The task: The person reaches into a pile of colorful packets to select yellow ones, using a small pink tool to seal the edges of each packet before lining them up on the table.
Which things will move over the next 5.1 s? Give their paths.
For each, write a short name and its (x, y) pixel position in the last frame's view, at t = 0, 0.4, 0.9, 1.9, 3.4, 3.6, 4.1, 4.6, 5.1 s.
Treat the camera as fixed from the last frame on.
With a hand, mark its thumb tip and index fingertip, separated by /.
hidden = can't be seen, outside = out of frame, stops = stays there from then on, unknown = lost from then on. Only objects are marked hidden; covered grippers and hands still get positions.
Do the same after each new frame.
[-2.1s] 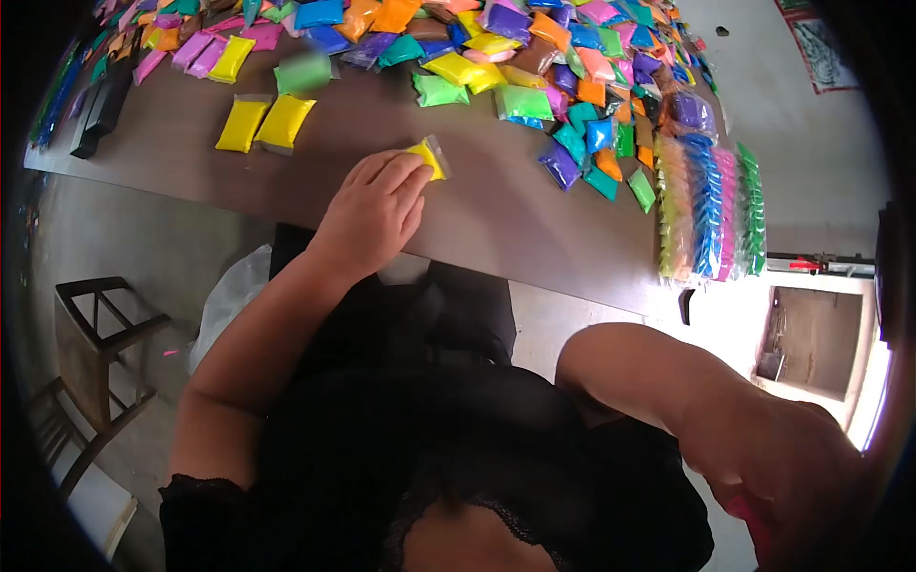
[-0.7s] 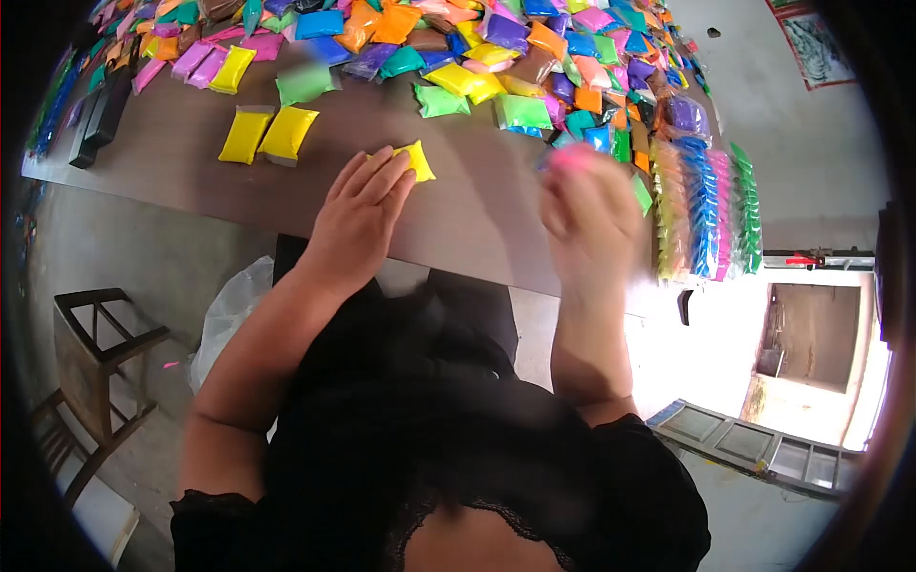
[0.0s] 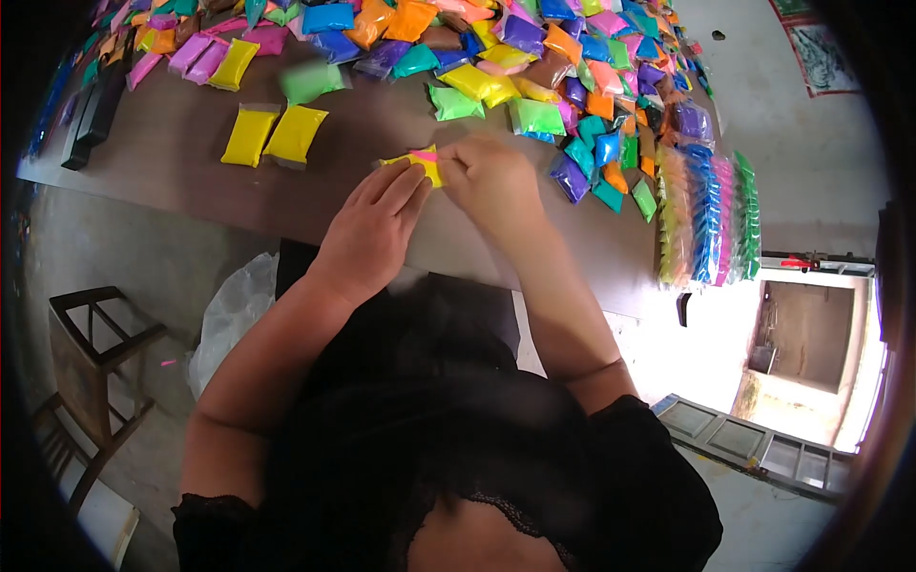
yellow packet: (418, 167) (422, 172) (418, 162) (423, 158) (450, 177) (451, 175) (446, 174) (437, 167) (449, 159)
small pink tool: (426, 156) (462, 141) (439, 159) (447, 130) (477, 110) (477, 110) (475, 114) (457, 148) (466, 133)
left hand: (415, 209)/(426, 182) (408, 202)/(418, 190) (420, 211)/(429, 181) (430, 188)/(431, 152) (471, 222)/(471, 144) (465, 220)/(468, 145) (467, 212)/(456, 145) (442, 218)/(456, 189) (448, 205)/(465, 181)
right hand: (447, 158)/(449, 160) (471, 160)/(477, 152) (456, 165)/(459, 157) (463, 144)/(464, 131) (489, 127)/(481, 119) (489, 127)/(482, 118) (488, 131)/(480, 120) (476, 157)/(473, 149) (485, 147)/(482, 141)

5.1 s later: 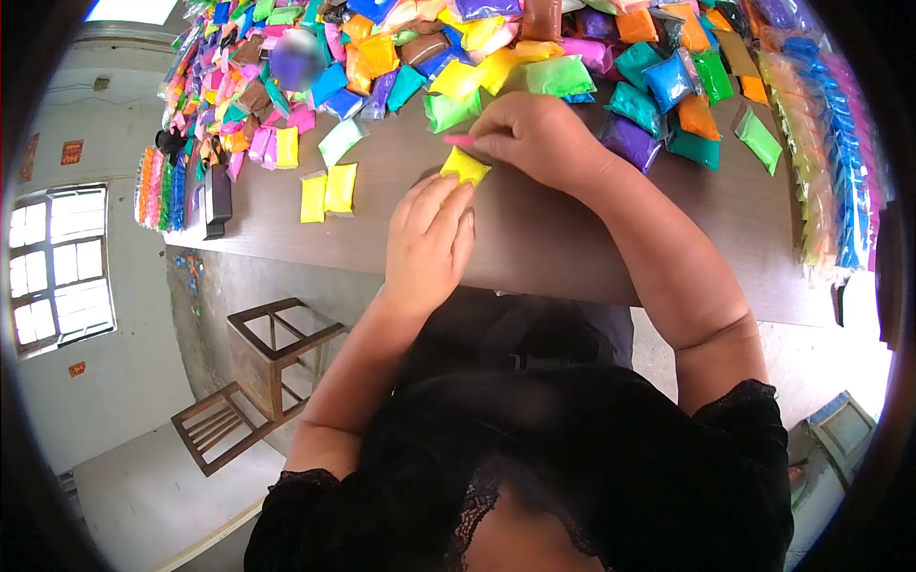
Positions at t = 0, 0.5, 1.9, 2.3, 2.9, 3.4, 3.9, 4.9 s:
yellow packet: (462, 169) (394, 172) (366, 172) stops
yellow packet: (339, 189) (339, 189) (332, 192) (351, 218) (443, 198) stops
small pink tool: (458, 140) (462, 134) (457, 163) (450, 163) (451, 152) (455, 171) (446, 183) (443, 183)
left hand: (465, 219)/(469, 192) (414, 207)/(396, 179) (321, 217)/(316, 186) (342, 232)/(336, 202) (445, 226)/(439, 197) (447, 230)/(449, 205) stops
right hand: (485, 146)/(484, 139) (488, 142)/(487, 133) (479, 162)/(489, 151) (473, 162)/(472, 152) (477, 153)/(473, 146) (471, 180)/(472, 173) (466, 182)/(474, 179) (463, 177)/(469, 176)

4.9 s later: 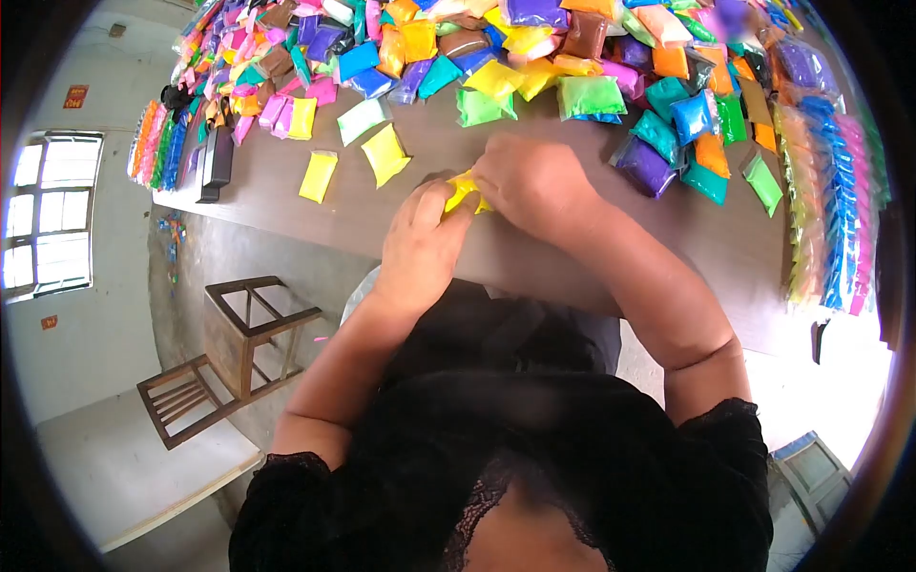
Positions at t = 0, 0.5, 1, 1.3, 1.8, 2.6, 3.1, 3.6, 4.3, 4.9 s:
yellow packet: (384, 154) (384, 154) (380, 151) (378, 149) (350, 157) (347, 162) stops
yellow packet: (467, 192) (466, 190) (444, 149) (445, 147) (386, 160) (381, 161) stops
yellow packet: (530, 39) (530, 39) (530, 39) (530, 39) (530, 39) (476, 30) (484, 178) (495, 174) (483, 156) (486, 158)
small pink tool: (467, 177) (474, 162) (482, 146) (485, 130) (484, 135) (471, 173) (485, 130) (486, 129) (482, 152) (489, 150)
left hand: (464, 224)/(472, 200) (463, 224)/(474, 201) (405, 167)/(422, 151) (461, 172)/(446, 121) (409, 196)/(393, 153) (456, 23)/(460, 20) (477, 232)/(479, 192) (495, 212)/(494, 163) (484, 212)/(490, 177) (484, 210)/(490, 176)
right hand: (488, 174)/(494, 175) (491, 170)/(496, 170) (502, 152)/(507, 150) (504, 141)/(506, 132) (503, 144)/(507, 138) (497, 177)/(495, 169) (505, 139)/(510, 132) (506, 138)/(510, 131) (503, 148)/(506, 146) (511, 154)/(512, 148)

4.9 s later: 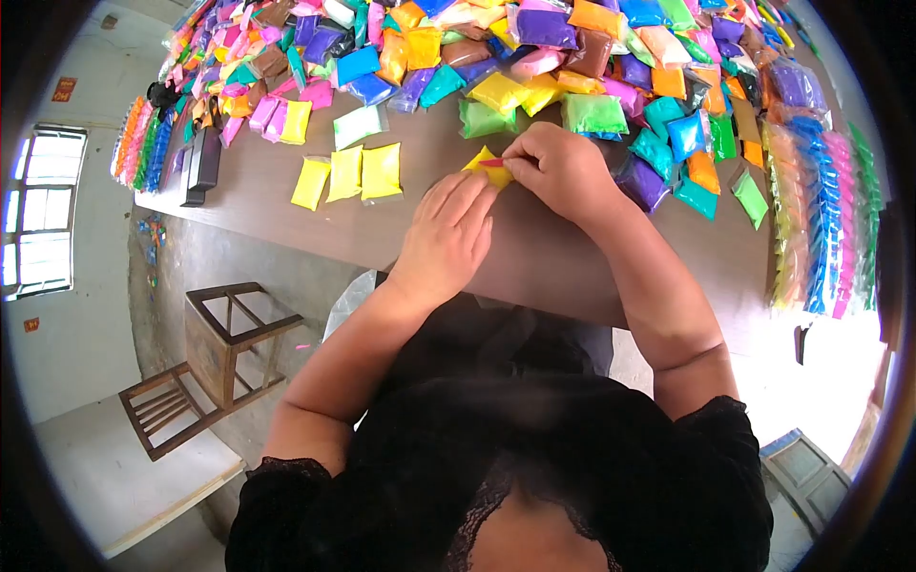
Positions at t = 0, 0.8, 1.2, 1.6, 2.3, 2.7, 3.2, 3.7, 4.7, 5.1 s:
yellow packet: (487, 170) (486, 170) (465, 182) (467, 177) (464, 175) (470, 177) (473, 180) (477, 181) (476, 190) (472, 180)
small pink tool: (491, 163) (491, 141) (501, 133) (489, 161) (473, 172) (496, 142) (481, 175) (490, 149) (475, 183) (494, 138)
left hand: (486, 222)/(493, 190) (489, 222)/(487, 183) (461, 194)/(452, 169) (473, 217)/(477, 188) (473, 214)/(476, 184) (457, 209)/(475, 190) (476, 222)/(482, 194) (474, 218)/(480, 191) (492, 239)/(491, 209) (456, 198)/(450, 149)
right hand: (513, 168)/(513, 161) (514, 147)/(514, 142) (519, 142)/(521, 137) (502, 171)/(501, 163) (497, 164)/(498, 161) (516, 150)/(516, 144) (505, 173)/(503, 168) (509, 156)/(509, 153) (499, 178)/(502, 172) (514, 150)/(517, 143)

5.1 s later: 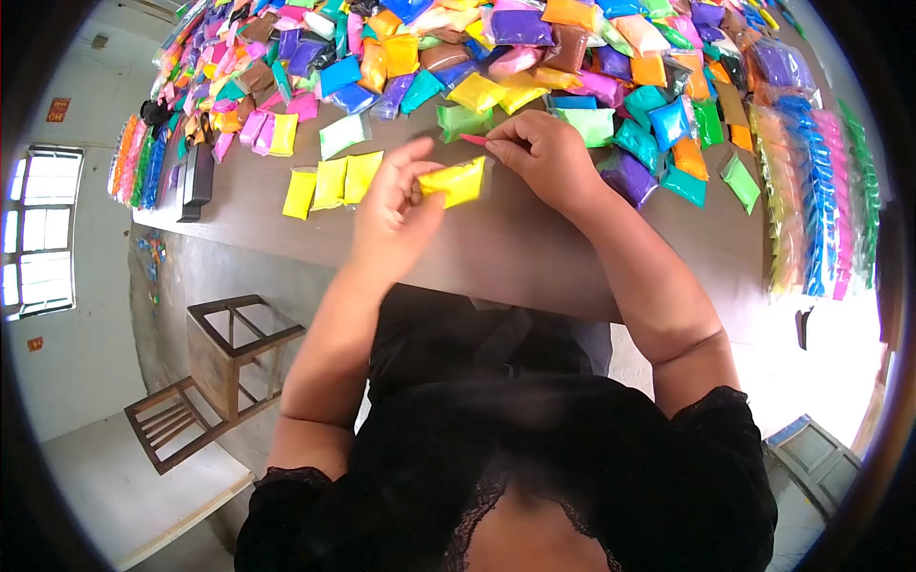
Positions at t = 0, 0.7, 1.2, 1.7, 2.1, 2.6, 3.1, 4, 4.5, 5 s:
yellow packet: (454, 182) (453, 189) (449, 185) (463, 182) (463, 179) (467, 178) (477, 193) (469, 184) (467, 185) (470, 218)
small pink tool: (474, 139) (465, 163) (452, 178) (476, 141) (481, 142) (475, 147) (479, 133) stops
left hand: (438, 200)/(430, 152) (463, 224)/(461, 191) (460, 223)/(463, 199) (464, 225)/(465, 190) (475, 226)/(469, 185) (478, 228)/(470, 184) (499, 238)/(472, 165) (468, 228)/(469, 193) (482, 225)/(470, 182) (447, 212)/(443, 174)
right hand: (494, 149)/(497, 142) (487, 166)/(488, 158) (477, 172)/(477, 166) (496, 149)/(495, 141) (500, 151)/(501, 147) (497, 152)/(497, 146) (500, 142)/(501, 133) stops

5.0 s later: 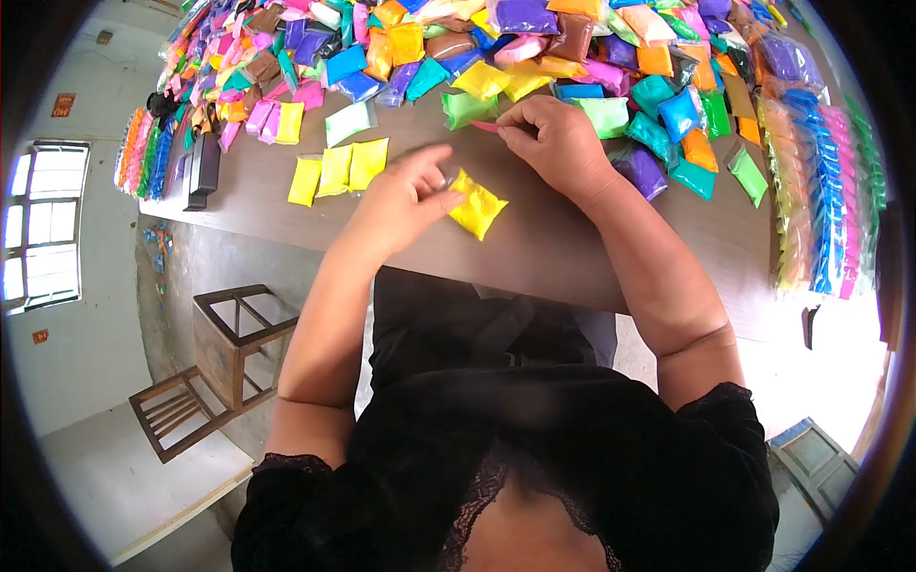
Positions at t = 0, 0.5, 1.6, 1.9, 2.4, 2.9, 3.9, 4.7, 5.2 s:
yellow packet: (475, 204) (468, 189) (475, 186) (445, 193) (445, 185) (450, 185) (394, 163) (381, 166) (381, 166)
left hand: (452, 198)/(448, 160) (459, 230)/(471, 202) (478, 213)/(479, 168) (446, 199)/(449, 149) (480, 217)/(449, 152) (483, 220)/(447, 147) (407, 194)/(393, 142) (330, 174)/(299, 151) (296, 127)/(274, 125)

